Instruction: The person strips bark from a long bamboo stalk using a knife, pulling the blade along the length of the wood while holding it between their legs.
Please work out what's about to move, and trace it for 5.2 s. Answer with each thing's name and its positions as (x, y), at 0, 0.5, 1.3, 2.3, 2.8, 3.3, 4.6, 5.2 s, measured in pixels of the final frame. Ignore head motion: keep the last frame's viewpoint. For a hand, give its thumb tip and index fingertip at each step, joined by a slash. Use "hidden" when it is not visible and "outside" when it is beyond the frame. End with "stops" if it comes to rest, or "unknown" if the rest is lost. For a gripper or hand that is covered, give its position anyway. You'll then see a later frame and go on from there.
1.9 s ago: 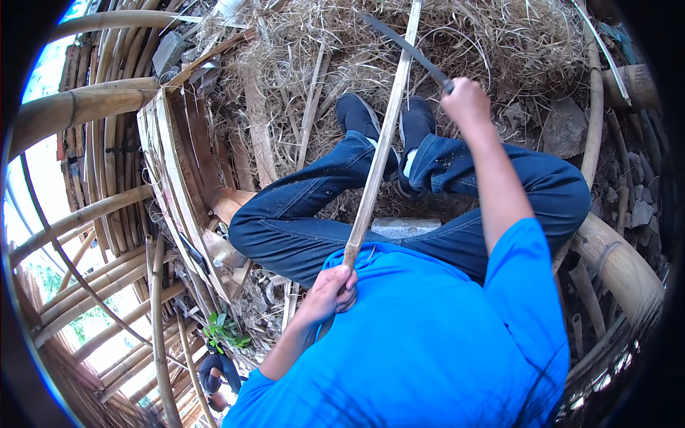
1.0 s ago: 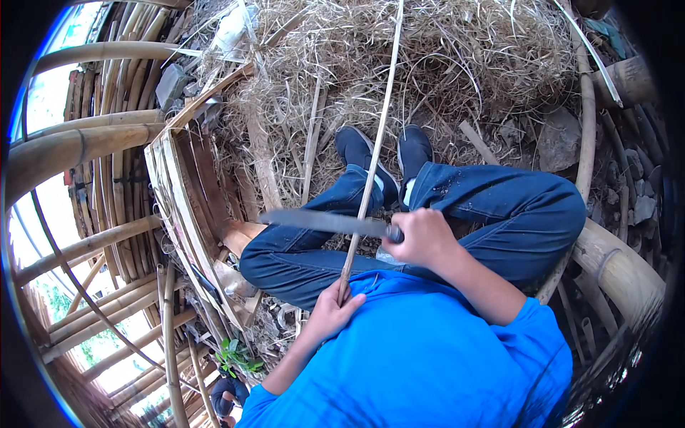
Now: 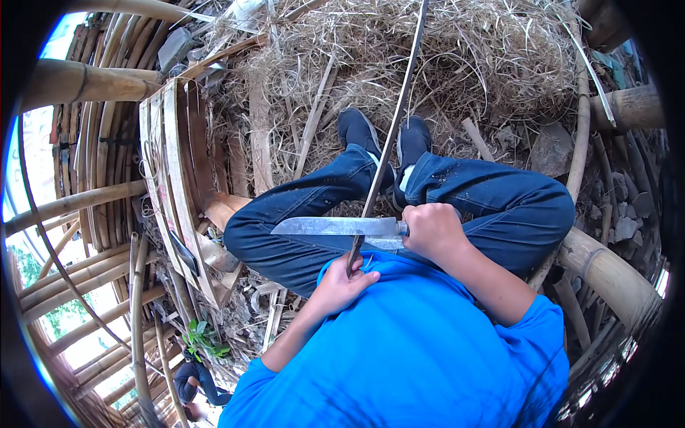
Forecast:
long bamboo strip: (394, 131) (399, 143) (401, 148) (396, 142) (388, 146) (386, 147) (369, 140) (388, 51)
long knife with dark handle: (345, 227) (383, 170) (384, 147) (430, 47) (373, 124) (394, 70) (463, 95) (434, 150)
left hand: (379, 273)/(360, 268) (378, 272)/(362, 267) (378, 272)/(361, 266) (364, 287)/(354, 275) (364, 280)/(353, 268) (361, 282)/(351, 273) (303, 305)/(307, 307) (340, 226)/(335, 234)
right hand: (402, 229)/(412, 221) (436, 191)/(444, 187) (430, 175)/(438, 172) (454, 73)/(461, 75) (429, 136)/(436, 135) (437, 89)/(444, 88) (452, 96)/(458, 105) (420, 154)/(428, 156)

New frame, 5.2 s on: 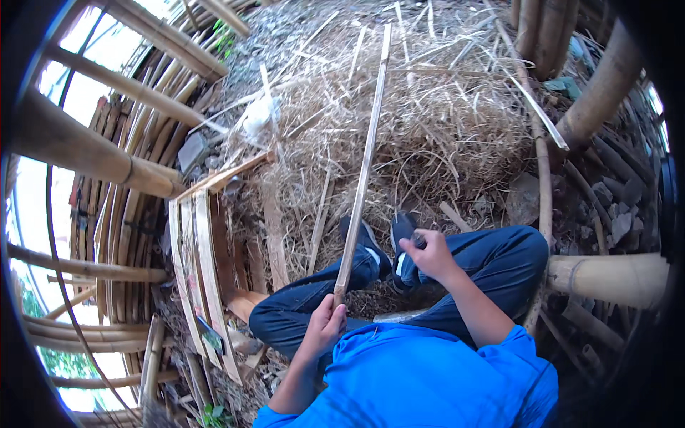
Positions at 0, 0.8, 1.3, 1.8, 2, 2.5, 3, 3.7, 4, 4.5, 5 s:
long bamboo strip: (366, 166) (389, 213) (385, 216) (384, 219) (384, 217) (381, 218) (380, 218) (378, 222) (378, 223) (375, 224) (379, 220)
long knife with dark handle: (413, 235) (364, 252) (362, 253) (363, 252) (364, 247) (366, 230) (366, 228) (370, 206) (370, 205) (366, 202) (381, 172)
left hand: (346, 305)/(343, 311) (374, 286)/(374, 295) (370, 282)/(375, 293) (370, 282)/(370, 291) (381, 292)/(369, 293) (386, 304)/(369, 296) (386, 305)/(370, 295) (387, 307)/(371, 296) (387, 307)/(370, 295) (382, 303)/(365, 294) (386, 316)/(369, 305)
right hand: (401, 241)/(410, 241) (396, 269)/(401, 268) (396, 263)/(403, 263) (397, 264)/(402, 262) (400, 261)/(405, 258) (407, 240)/(412, 236) (406, 239)/(410, 234) (404, 222)/(409, 221) (406, 215)/(410, 214) (402, 217)/(407, 215) (417, 186)/(422, 184)

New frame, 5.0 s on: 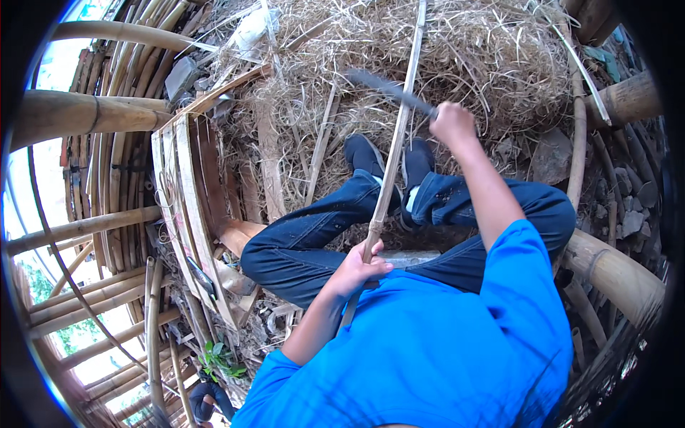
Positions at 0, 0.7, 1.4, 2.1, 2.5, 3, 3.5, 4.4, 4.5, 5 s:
long bamboo strip: (395, 150) (392, 142) (394, 158) (387, 155) (386, 156) (384, 157) (393, 146) (378, 115) (378, 117) (384, 117)
long knife with dark handle: (398, 93) (366, 152) (376, 138) (372, 131) (370, 129) (371, 133) (407, 100) (451, 115) (442, 132) (416, 119)
left hand: (394, 267)/(376, 252) (389, 260)/(370, 246) (395, 252)/(378, 242) (390, 254)/(376, 241) (390, 252)/(374, 242) (391, 254)/(374, 244) (388, 262)/(370, 256) (345, 229)/(333, 231) (344, 227)/(332, 230) (357, 222)/(355, 227)
right hand: (439, 115)/(445, 114) (411, 169)/(417, 167) (419, 166)/(424, 163) (420, 140)/(424, 138) (420, 139)/(425, 136) (422, 134)/(427, 132) (434, 130)/(440, 132) (463, 144)/(447, 141) (456, 154)/(438, 157) (436, 147)/(437, 146)

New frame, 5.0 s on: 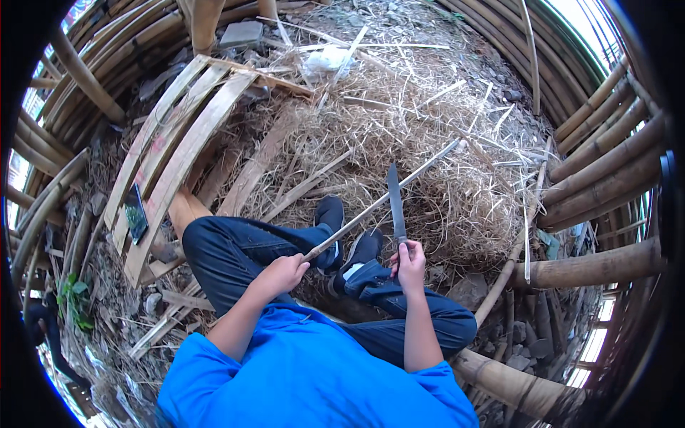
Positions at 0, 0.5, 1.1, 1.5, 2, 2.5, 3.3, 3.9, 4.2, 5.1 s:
long bamboo strip: (379, 201) (373, 206) (374, 209) (373, 211) (372, 214) (374, 214) (367, 227) (344, 244) (342, 251) (347, 264)
long knife with dark handle: (398, 216) (379, 211) (350, 252) (350, 232) (327, 247) (348, 228) (342, 236) (333, 245) (335, 249) (332, 262)
left hand: (308, 262)/(300, 265) (302, 266)/(294, 266) (302, 272)/(294, 271) (297, 277)/(290, 276) (298, 278)/(289, 279) (300, 280)/(291, 282) (305, 283)/(295, 287) (300, 290)/(291, 295) (297, 303)/(288, 306) (308, 314)/(302, 325)
right hand: (400, 242)/(399, 243) (386, 244)/(391, 244) (362, 267)/(371, 260) (363, 265)/(371, 256) (357, 272)/(365, 261) (361, 265)/(370, 256) (362, 271)/(371, 261) (365, 271)/(373, 262) (363, 280)/(370, 269) (351, 292)/(369, 294)

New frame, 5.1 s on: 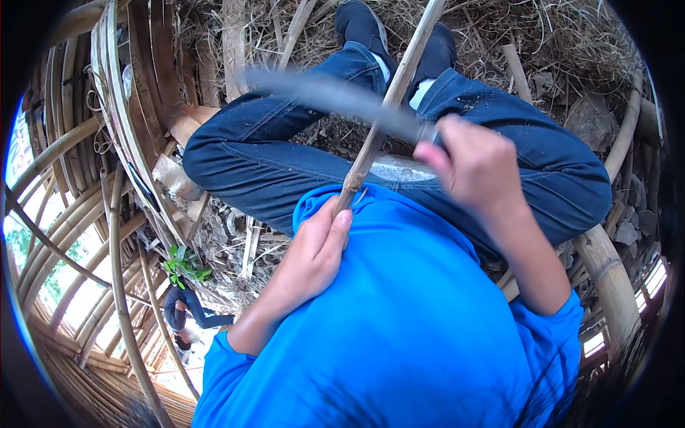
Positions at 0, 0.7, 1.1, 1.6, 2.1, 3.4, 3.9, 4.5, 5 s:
long bamboo strip: (394, 96) (400, 105) (398, 106) (395, 110) (394, 111) (391, 85) (385, 88) (386, 82) (389, 89)
long knife with dark handle: (362, 105) (354, 109) (388, 54) (367, 71) (367, 64) (389, 23) (371, 45) (381, 31) (384, 27)
left hand: (348, 208)/(349, 222) (351, 216)/(347, 222) (349, 221)/(350, 221) (344, 228)/(340, 229) (344, 225)/(339, 227) (335, 226)/(335, 220) (335, 225)/(335, 225) (334, 218)/(334, 219) (337, 224)/(336, 226)
right hand: (412, 151)/(448, 144) (420, 152)/(438, 132) (438, 105)/(452, 94) (436, 107)/(448, 99) (436, 99)/(446, 91) (440, 70)/(452, 69) (437, 77)/(457, 75) (436, 67)/(460, 66) (441, 70)/(462, 72)

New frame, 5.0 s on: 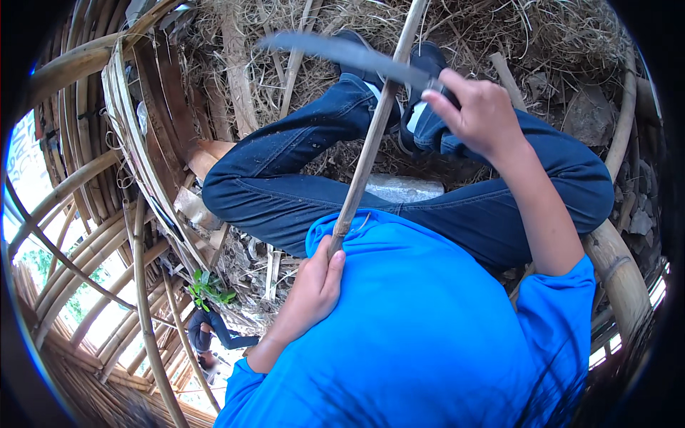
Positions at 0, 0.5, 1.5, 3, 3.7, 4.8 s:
long bamboo strip: (380, 118) (376, 121) (380, 127) (398, 126) stops
long knife with dark handle: (366, 59) (374, 44) (409, 29) (368, 148) (412, 69) (432, 42)
left hand: (342, 248)/(342, 249) (343, 249)/(341, 250) (344, 247)/(341, 249) (362, 237)/(355, 237) (370, 237)/(353, 238) (365, 242)/(351, 241)
right hand: (424, 94)/(447, 91) (426, 86)/(447, 84) (429, 62)/(448, 63) (440, 162)/(459, 163) (465, 114)/(474, 113) (460, 70)/(472, 75)

